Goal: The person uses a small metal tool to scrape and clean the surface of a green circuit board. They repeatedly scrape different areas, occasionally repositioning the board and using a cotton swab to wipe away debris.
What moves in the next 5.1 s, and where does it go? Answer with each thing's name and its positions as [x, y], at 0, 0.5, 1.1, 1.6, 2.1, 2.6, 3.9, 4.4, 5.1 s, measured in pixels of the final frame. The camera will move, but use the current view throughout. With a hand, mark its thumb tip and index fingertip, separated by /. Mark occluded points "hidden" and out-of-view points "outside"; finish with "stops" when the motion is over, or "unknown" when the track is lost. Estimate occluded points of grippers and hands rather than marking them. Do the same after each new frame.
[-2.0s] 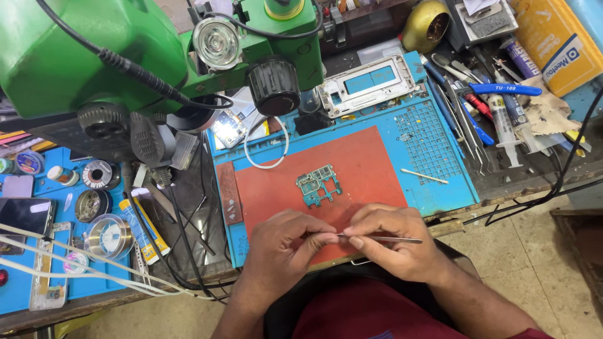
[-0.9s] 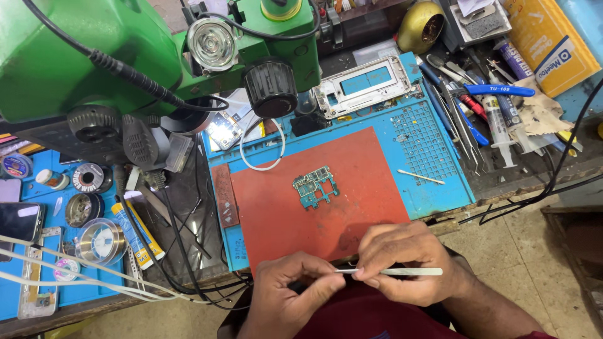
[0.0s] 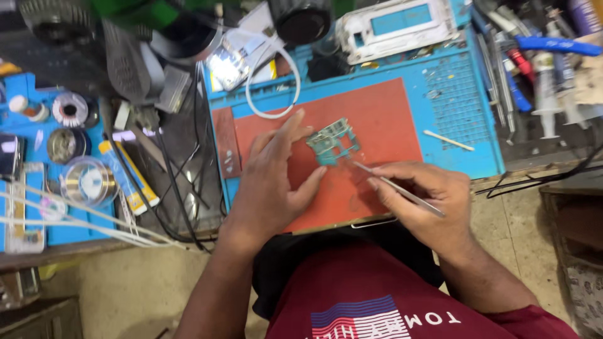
green circuit board: [333, 142] [253, 113] [252, 106] [243, 146] [243, 146] [243, 146] [225, 121] stops
thin metal scraping tool: [398, 188] [269, 132] [265, 111] [274, 126] [257, 168] [237, 150] [209, 130] [205, 136] [209, 134]
left hand: [322, 173]/[299, 108] [243, 132]/[209, 88] [239, 121]/[208, 73] [226, 115]/[208, 81] [214, 157]/[206, 116] [204, 156]/[171, 108] [182, 123]/[165, 91] [179, 120]/[170, 94] [181, 121]/[172, 95]
right hand: [378, 185]/[377, 169] [255, 128]/[250, 119] [257, 110]/[255, 101] [265, 123]/[263, 115] [246, 164]/[245, 157] [228, 148]/[225, 139] [202, 128]/[200, 118] stops

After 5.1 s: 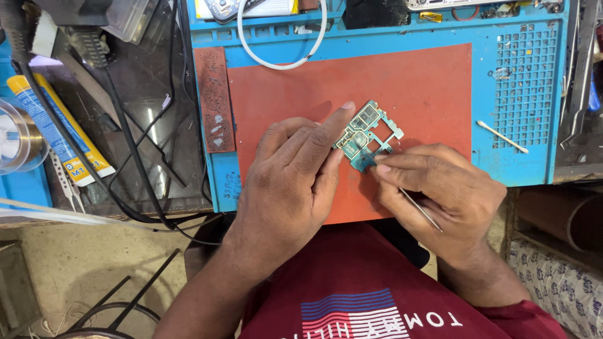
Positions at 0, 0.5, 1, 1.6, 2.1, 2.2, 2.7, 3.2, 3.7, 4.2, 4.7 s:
green circuit board: [367, 136] [369, 134] [369, 135] [367, 140] [358, 141] [352, 141] [356, 158] [366, 154] [368, 156] [375, 156] [388, 156]
thin metal scraping tool: [407, 196] [408, 197] [413, 192] [403, 197] [393, 174] [397, 175] [413, 214] [418, 240] [420, 234] [442, 231] [459, 248]
left hand: [342, 157]/[349, 105] [341, 154]/[353, 104] [338, 155]/[353, 106] [333, 161]/[348, 109] [319, 170]/[329, 116] [313, 173]/[323, 116] [316, 191]/[315, 134] [333, 188]/[340, 140] [335, 188]/[345, 143] [351, 192]/[359, 146] [374, 192]/[385, 148]
right hand: [376, 172]/[383, 162] [377, 183]/[379, 170] [380, 174]/[384, 163] [376, 187]/[377, 174] [347, 174]/[354, 158] [345, 171]/[354, 152] [368, 196]/[381, 182] [383, 208]/[378, 195] [389, 204]/[384, 190] [409, 207]/[403, 192] [427, 212]/[426, 194]

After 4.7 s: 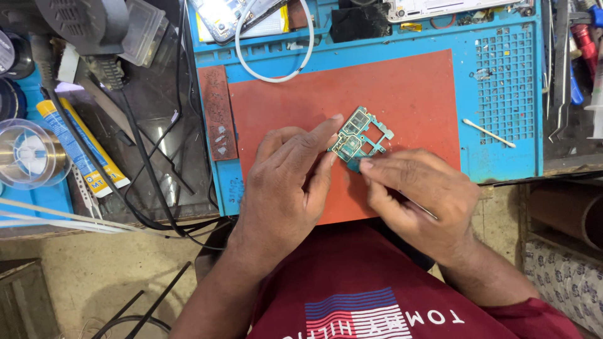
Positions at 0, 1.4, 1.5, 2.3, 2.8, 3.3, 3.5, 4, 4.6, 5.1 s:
green circuit board: [360, 137] [442, 124] [442, 122] [447, 120] [523, 144] [477, 130] [447, 119] [421, 101] [416, 93] [418, 85]
thin metal scraping tool: [403, 197] [497, 199] [496, 195] [514, 183] outside [549, 208] [512, 193] [473, 184] [475, 173] [470, 164]
left hand: [334, 156]/[336, 118] [399, 150]/[411, 96] [398, 148]/[410, 95] [403, 150]/[418, 91] [481, 197]/[516, 89] [455, 188]/[462, 72] [439, 174]/[431, 63] [414, 155]/[402, 57] [412, 146]/[396, 51] [413, 139]/[400, 43]
right hand: [380, 172]/[374, 155] [455, 174]/[460, 151] [455, 167]/[458, 144] [473, 160]/[482, 135] [575, 206]/[591, 178] [512, 187]/[525, 169] [481, 179]/[490, 157] [449, 163]/[456, 140] [449, 149]/[451, 129] [446, 144]/[449, 123]

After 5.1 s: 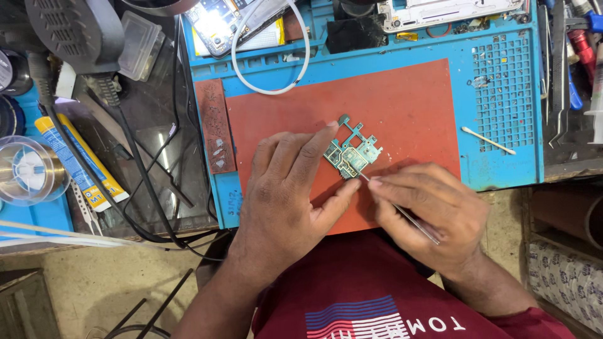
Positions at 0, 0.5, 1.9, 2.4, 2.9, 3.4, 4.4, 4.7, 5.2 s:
green circuit board: [351, 149] [352, 150] [358, 153] [359, 153] [361, 153] [363, 152] [361, 153] [362, 155] [366, 156]
thin metal scraping tool: [397, 206] [404, 205] [408, 205] [413, 207] [412, 207] [411, 208] [410, 208] [411, 203] [414, 203]
left hand: [354, 186]/[333, 122] [353, 187]/[333, 121] [358, 191]/[340, 128] [359, 191]/[341, 125] [361, 191]/[344, 125] [362, 191]/[345, 125] [361, 192]/[344, 126] [362, 193]/[346, 127] [364, 193]/[350, 129]

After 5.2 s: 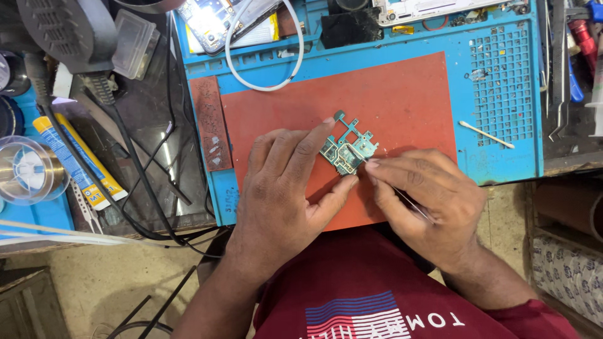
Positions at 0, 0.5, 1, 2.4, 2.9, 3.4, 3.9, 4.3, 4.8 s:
green circuit board: [348, 145] [348, 144] [355, 148] [384, 208] stops
thin metal scraping tool: [397, 191] [395, 202] [415, 199] [443, 233] [440, 225] [440, 240] [441, 232] [438, 234] [436, 233]
left hand: [349, 182]/[331, 119] [349, 182]/[329, 117] [353, 184]/[335, 118] [357, 230]/[380, 163] [357, 228]/[377, 161] [353, 230]/[374, 164] stops
right hand: [376, 179]/[370, 165] [375, 179]/[373, 164] [394, 187]/[393, 170] [413, 231]/[410, 223] [411, 228]/[411, 218] [408, 230]/[406, 222] [410, 231]/[406, 224] [410, 228]/[407, 217] [407, 228]/[407, 217]

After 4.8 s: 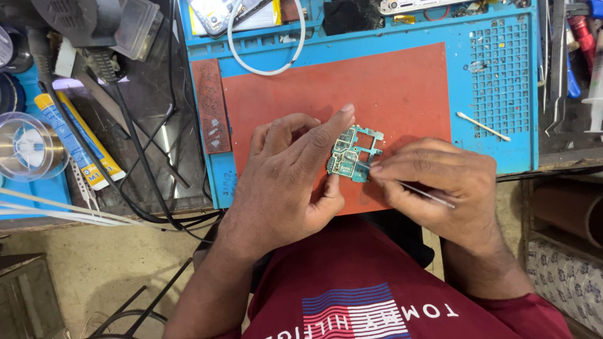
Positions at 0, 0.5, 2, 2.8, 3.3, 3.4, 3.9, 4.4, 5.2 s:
green circuit board: [354, 153] [360, 160] [374, 201] [399, 233] [415, 281] [415, 289] [404, 329] outside [320, 299]
thin metal scraping tool: [408, 186] [411, 183] [444, 147] stops
left hand: [332, 178]/[345, 105] [337, 189]/[354, 110] [374, 236]/[374, 197] [389, 268]/[394, 221] [401, 315]/[408, 266] [400, 324]/[406, 266] outside/[394, 308] outside/[410, 330] [315, 309]/[286, 238]
right hand: [381, 178]/[380, 166] [389, 181]/[387, 168] outside outside outside outside unknown

